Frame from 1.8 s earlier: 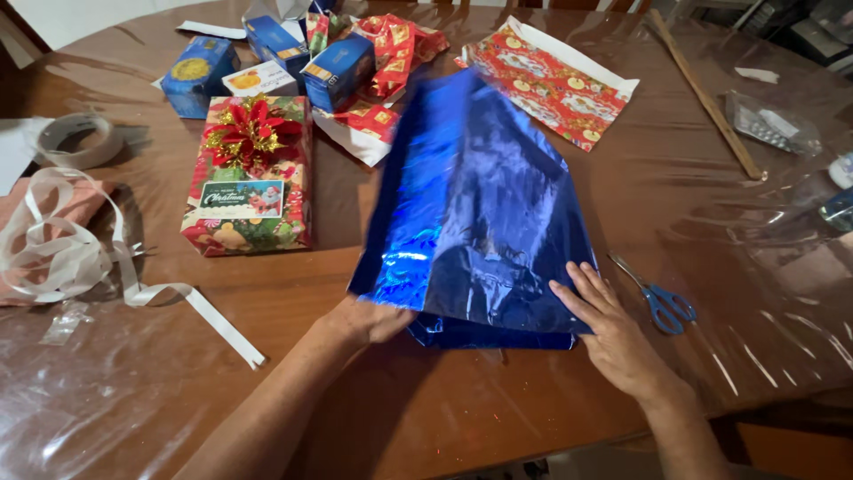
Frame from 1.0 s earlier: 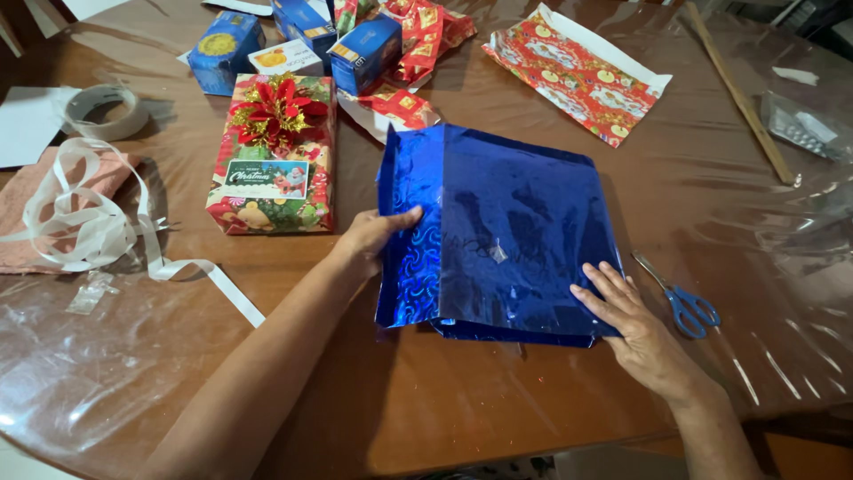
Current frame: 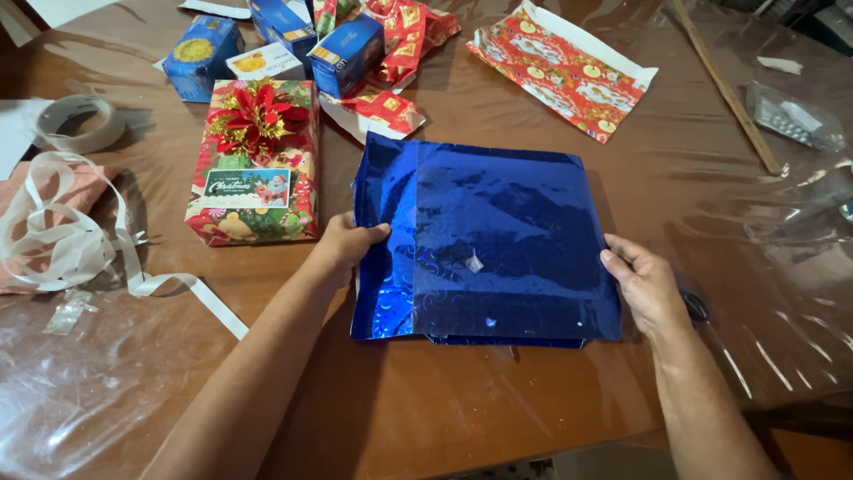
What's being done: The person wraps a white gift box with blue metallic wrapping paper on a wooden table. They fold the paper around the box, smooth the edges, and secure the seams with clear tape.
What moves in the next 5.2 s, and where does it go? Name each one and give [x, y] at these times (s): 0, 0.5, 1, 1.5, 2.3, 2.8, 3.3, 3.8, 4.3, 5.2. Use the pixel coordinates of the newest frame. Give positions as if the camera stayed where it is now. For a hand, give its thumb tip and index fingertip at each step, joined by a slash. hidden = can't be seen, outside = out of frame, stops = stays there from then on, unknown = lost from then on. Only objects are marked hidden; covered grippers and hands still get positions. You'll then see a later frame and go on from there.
blue metallic wrapping paper: [488, 243] [472, 231] [495, 217] [481, 238] [555, 197] [541, 192] [566, 189] [547, 204] [573, 184] [556, 196]
white gift box: hidden hidden [472, 275] [477, 259] [485, 232] [493, 238] [517, 249] [513, 274] [513, 274] [508, 282]
left hand: [387, 226]/[387, 224] [368, 197]/[374, 192] [387, 163]/[428, 168] [394, 223]/[390, 192] [442, 251]/[413, 223] [429, 278]/[423, 255] [386, 299]/[420, 242] [446, 314]/[449, 314] [435, 345]/[430, 346] [366, 361]/[389, 314]
right hand: [604, 255]/[599, 238] [541, 319]/[558, 254] [531, 282]/[536, 233] [492, 323]/[485, 264] [608, 255]/[577, 244] [592, 257]/[578, 235] [653, 250]/[645, 236] [658, 230]/[679, 177] [666, 170]/[702, 161] [561, 218]/[574, 205]

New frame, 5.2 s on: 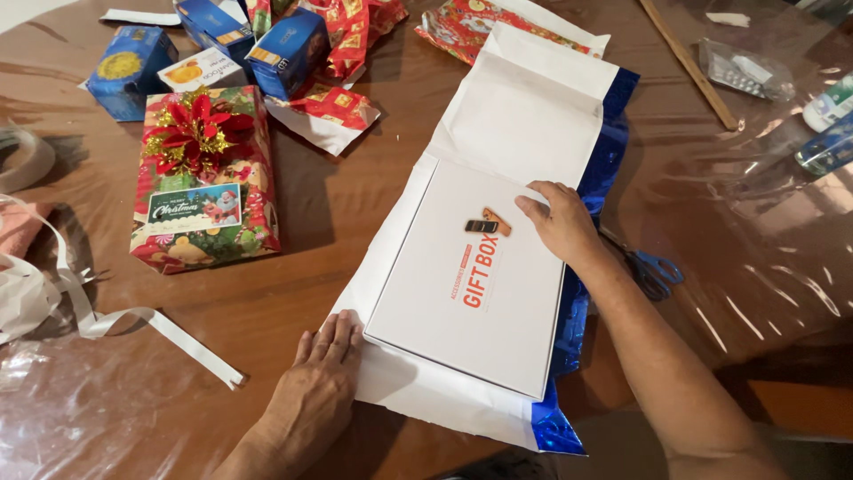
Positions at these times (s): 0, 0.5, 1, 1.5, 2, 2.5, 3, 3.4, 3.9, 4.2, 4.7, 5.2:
blue metallic wrapping paper: [509, 180] [515, 182] [518, 184] [524, 187] [526, 191] [516, 202] [514, 202] [512, 196] [509, 193] [507, 195] [497, 188] [515, 168]
white gift box: [473, 273] [473, 276] [478, 278] [487, 280] [491, 282] [482, 269] stops
left hand: [338, 375]/[355, 322] [342, 386]/[368, 358] [383, 315]/[372, 285] [437, 263]/[417, 226] [442, 263]/[424, 219] [393, 398]/[420, 336] [405, 338]/[410, 326] [411, 330]/[412, 317] [413, 331]/[412, 322] [409, 327]/[409, 314] [423, 407]/[439, 345] [448, 351]/[458, 328]
right hand: [519, 202]/[530, 186] [532, 205]/[538, 189] [612, 258]/[621, 244] [600, 265]/[612, 238] [597, 261]/[617, 231] outside/[533, 425] [550, 406]/[554, 399] [556, 387]/[573, 399] [516, 423]/[491, 393] [481, 422]/[465, 364] [471, 433]/[465, 363] [648, 144]/[651, 151]

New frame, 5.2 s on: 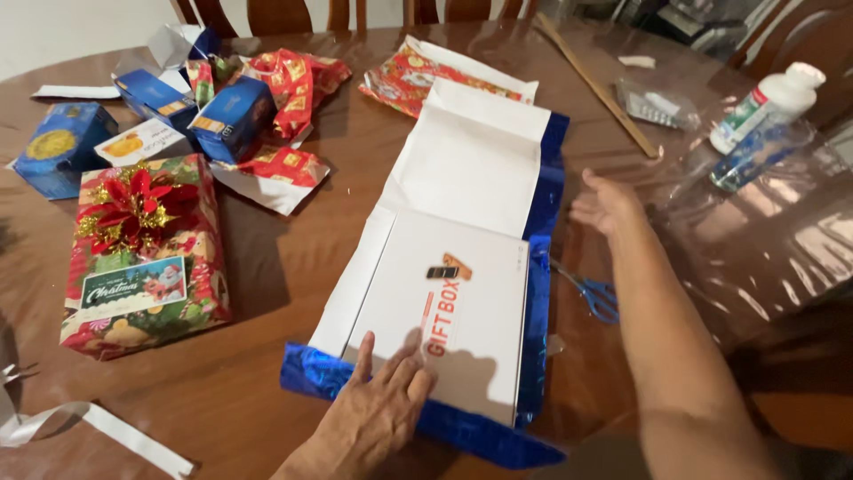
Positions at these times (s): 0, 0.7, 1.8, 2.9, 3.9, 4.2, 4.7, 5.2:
blue metallic wrapping paper: [460, 213] [480, 201] [424, 358] [420, 345] [430, 345] [433, 339] [432, 331] [439, 326]
left hand: [417, 398]/[424, 374] outside outside [352, 429]/[349, 429] [367, 418]/[382, 370] [378, 418]/[404, 347] [383, 406]/[402, 341] [411, 398]/[438, 333]
right hand: [580, 174]/[585, 179] [572, 183]/[574, 148] [546, 439]/[497, 428] outside/[477, 440] [450, 436]/[444, 389] [456, 436]/[445, 391] [473, 427]/[449, 382] [503, 398]/[472, 363]

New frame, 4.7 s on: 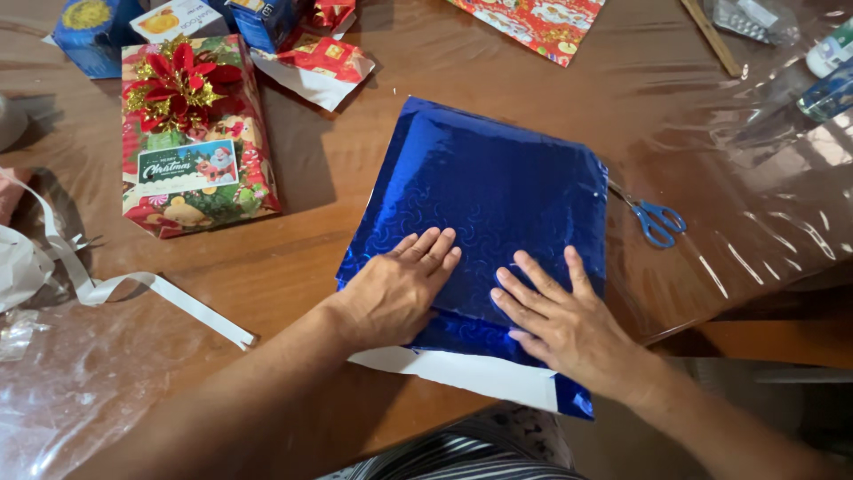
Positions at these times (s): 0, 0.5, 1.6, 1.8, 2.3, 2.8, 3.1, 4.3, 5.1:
left hand: [426, 310]/[451, 249] [454, 306]/[488, 245] [476, 315]/[515, 231] [478, 316]/[517, 231] [476, 320]/[517, 233] [475, 320]/[515, 233] [475, 319]/[514, 233] [479, 316]/[508, 244] [480, 321]/[509, 249]
right hand: [514, 338]/[496, 294] [545, 316]/[519, 279] [572, 134]/[561, 135] [586, 142]/[569, 133] [571, 141]/[574, 121] [580, 123]/[577, 121] [567, 133]/[572, 118] [594, 229]/[582, 214] [592, 216]/[587, 207]

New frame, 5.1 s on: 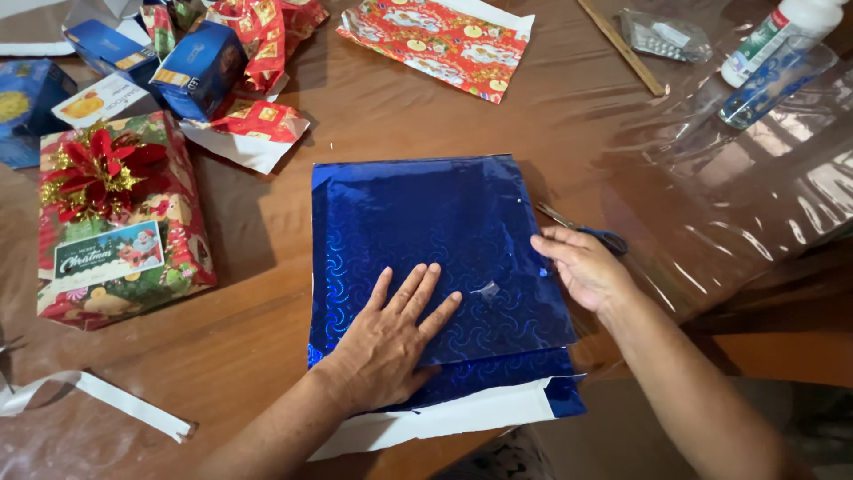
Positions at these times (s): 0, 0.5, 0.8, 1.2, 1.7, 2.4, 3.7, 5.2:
left hand: [436, 372]/[455, 294] [430, 361]/[436, 298] outside/[445, 444] [430, 467]/[433, 421] [437, 470]/[440, 428] [332, 324]/[335, 344] [366, 319]/[371, 316] [340, 245]/[346, 207]
right hand: [540, 243]/[535, 234] [468, 376]/[444, 309] [457, 365]/[440, 316] [451, 363]/[441, 318] [454, 375]/[443, 316] [458, 390]/[438, 320] [450, 387]/[441, 315] [514, 262]/[505, 190]

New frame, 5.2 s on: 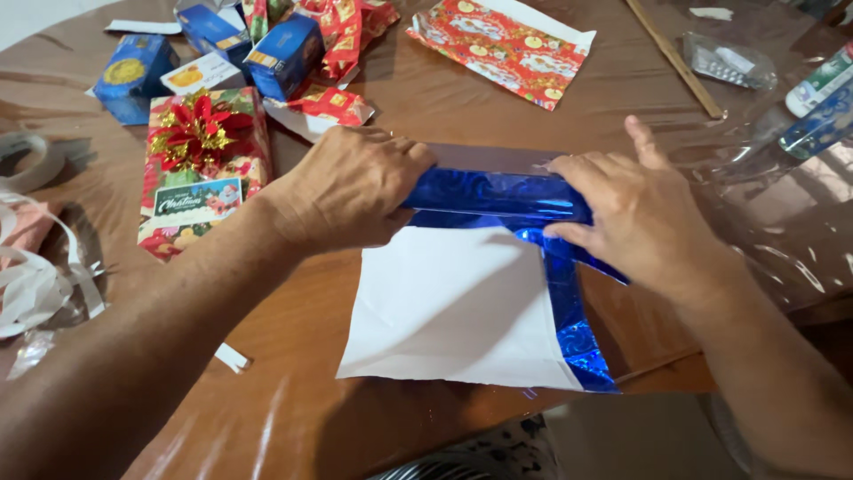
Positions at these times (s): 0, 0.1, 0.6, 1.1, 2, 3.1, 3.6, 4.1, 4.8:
blue metallic wrapping paper: [480, 240] [483, 236] [500, 233] [492, 223] [478, 230] [476, 253] [483, 253] [480, 247] [472, 245]
left hand: [399, 201]/[410, 166] [404, 196]/[412, 159] [414, 188]/[413, 150] [404, 190]/[414, 150] [390, 202]/[421, 175] [473, 315]/[496, 277] [477, 318]/[499, 278] [479, 317]/[500, 275] [463, 380]/[468, 339]
right hand: [551, 239]/[551, 169] [568, 241]/[565, 158] [646, 246]/[622, 245] [608, 213]/[609, 201] [584, 231]/[588, 188] [572, 299]/[558, 282] [603, 314]/[601, 270] [529, 330]/[524, 303] [485, 325]/[481, 296]

